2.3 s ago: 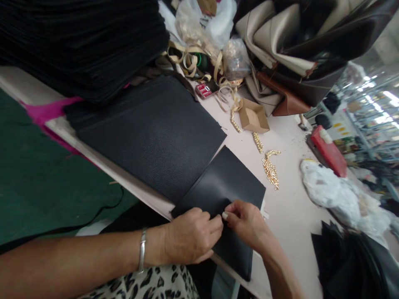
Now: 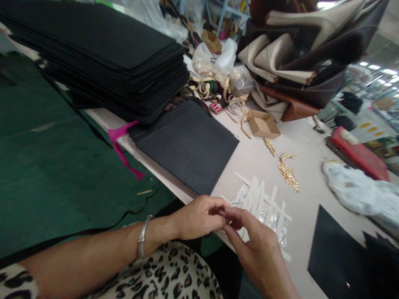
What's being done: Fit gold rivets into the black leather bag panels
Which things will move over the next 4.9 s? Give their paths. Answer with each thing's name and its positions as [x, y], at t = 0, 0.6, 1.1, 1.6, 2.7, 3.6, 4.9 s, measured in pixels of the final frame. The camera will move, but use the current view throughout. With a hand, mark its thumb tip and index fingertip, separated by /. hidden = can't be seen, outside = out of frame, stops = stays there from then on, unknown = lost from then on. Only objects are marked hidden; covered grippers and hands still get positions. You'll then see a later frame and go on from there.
black leather panel: [190, 148] [190, 148] [190, 148] [190, 148] [201, 158] [212, 183] [212, 189]
black leather panel: hidden hidden hidden hidden hidden [172, 125] [160, 160]
gold rivet: hidden hidden hidden hidden [197, 159] [205, 177] [201, 181]
handful of gold rivets: [223, 218] [224, 220] [219, 219] [215, 219] hidden hidden hidden
left hand: [227, 226]/[241, 222] [224, 224]/[232, 213] [222, 219]/[228, 207] [216, 226]/[219, 208] [168, 171]/[170, 171] [173, 190]/[164, 156] [193, 182]/[194, 189]
right hand: [228, 225]/[223, 213] [227, 221]/[216, 216] [227, 213]/[216, 212] [219, 222]/[209, 217] [198, 159]/[199, 157] [205, 177]/[206, 180] [202, 181]/[203, 184]

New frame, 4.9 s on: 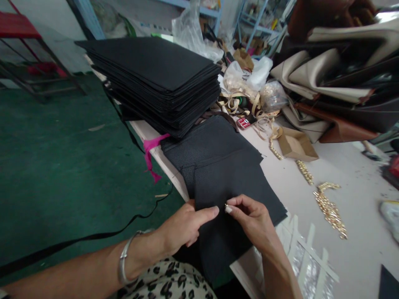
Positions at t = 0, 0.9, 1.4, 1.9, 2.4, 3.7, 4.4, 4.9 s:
black leather panel: [234, 212] [305, 267] [268, 248] [266, 249] [266, 246] [265, 243] [266, 240] [284, 241]
black leather panel: [188, 177] [224, 184] stops
gold rivet: [226, 205] hidden hidden hidden [273, 256] hidden [273, 255] [293, 264]
left hand: [219, 207]/[217, 213] [247, 263]/[315, 249] [241, 272]/[271, 263] [255, 297]/[273, 266] outside/[272, 269] outside/[269, 275] [261, 289]/[265, 280] [264, 288]/[277, 283]

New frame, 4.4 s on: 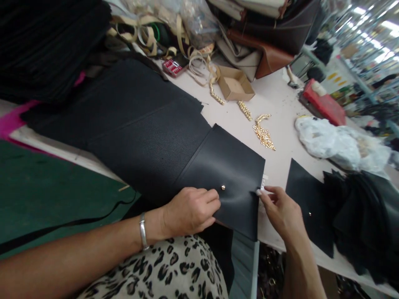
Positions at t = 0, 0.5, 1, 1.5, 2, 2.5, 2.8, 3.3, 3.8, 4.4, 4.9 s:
black leather panel: [223, 179] [235, 173] [315, 196] stops
black leather panel: [150, 145] [150, 145] [150, 145] [150, 145] [157, 162] [163, 158] [159, 156] [158, 155] [223, 181] [220, 179] [219, 174]
gold rivet: [223, 187] [227, 181] hidden hidden hidden hidden hidden hidden [308, 206] stops
left hand: [213, 214]/[216, 207] [212, 213]/[222, 204] [209, 216]/[225, 189] [179, 221]/[191, 179] [114, 193]/[118, 185] [143, 169]/[154, 165] [141, 161]/[128, 185] [153, 168]/[166, 159] [204, 213]/[225, 187] [213, 222]/[222, 196] [216, 215]/[222, 196]
right hand: [256, 190]/[259, 189] [276, 195]/[276, 180] [276, 223]/[272, 208] [186, 212]/[186, 209] [170, 158]/[174, 156] [162, 158]/[169, 159] [163, 161]/[168, 163] [167, 157]/[177, 158] [255, 171]/[251, 164] [267, 147]/[263, 148] [267, 145]/[267, 146]

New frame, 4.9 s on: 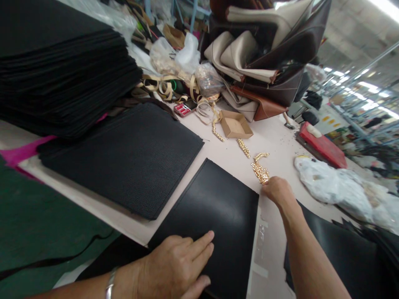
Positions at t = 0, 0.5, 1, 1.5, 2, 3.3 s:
black leather panel: [212, 220] [212, 225] [207, 222] [208, 219] [208, 211] [211, 209]
left hand: [204, 279]/[213, 249] [204, 275]/[213, 250] [209, 294]/[214, 283] unknown
right hand: [267, 186]/[267, 186] [270, 186]/[269, 188] [219, 242]/[217, 241] [216, 236]/[216, 239] [213, 238]/[218, 242] [218, 234]/[219, 238]

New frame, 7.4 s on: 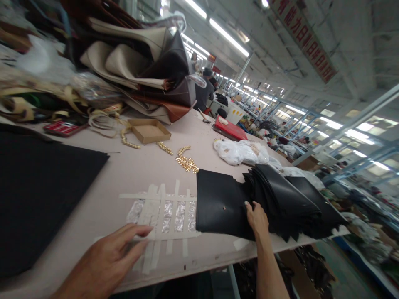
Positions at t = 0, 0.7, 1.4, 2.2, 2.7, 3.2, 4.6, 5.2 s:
black leather panel: [223, 203] [226, 203] [230, 206] [211, 201] stops
gold rivet: [224, 208] [226, 207] [233, 210] hidden hidden hidden hidden hidden
handful of gold rivets: hidden hidden [192, 211] [111, 238] [98, 246] [94, 242] [86, 252] [82, 264]
left hand: [147, 240]/[149, 234] [209, 190]/[206, 185] [197, 186]/[202, 195] [95, 201]/[137, 200] [91, 258]/[122, 226] [99, 242]/[105, 242] [86, 260]/[114, 232] [86, 263]/[113, 249]
right hand: [248, 202]/[253, 203] [249, 201]/[251, 203] [237, 197]/[239, 192] [119, 245]/[112, 234] [107, 245]/[108, 242] [116, 240]/[112, 232] [109, 252]/[84, 250] [102, 261]/[87, 259]

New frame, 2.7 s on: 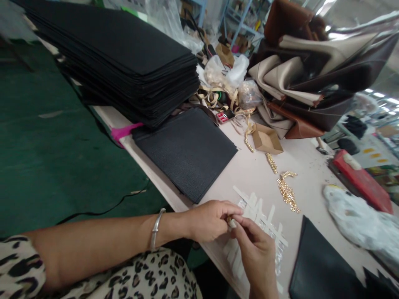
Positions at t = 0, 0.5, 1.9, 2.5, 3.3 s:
handful of gold rivets: [229, 218] [227, 213] [223, 217] [219, 222] hidden
left hand: [228, 227]/[248, 220] [237, 222]/[236, 223] [226, 226]/[237, 217] [224, 227]/[235, 231] [178, 199]/[187, 196]
right hand: [234, 224]/[231, 220] [238, 225]/[235, 215] [233, 231]/[227, 217] [229, 233]/[224, 224] unknown

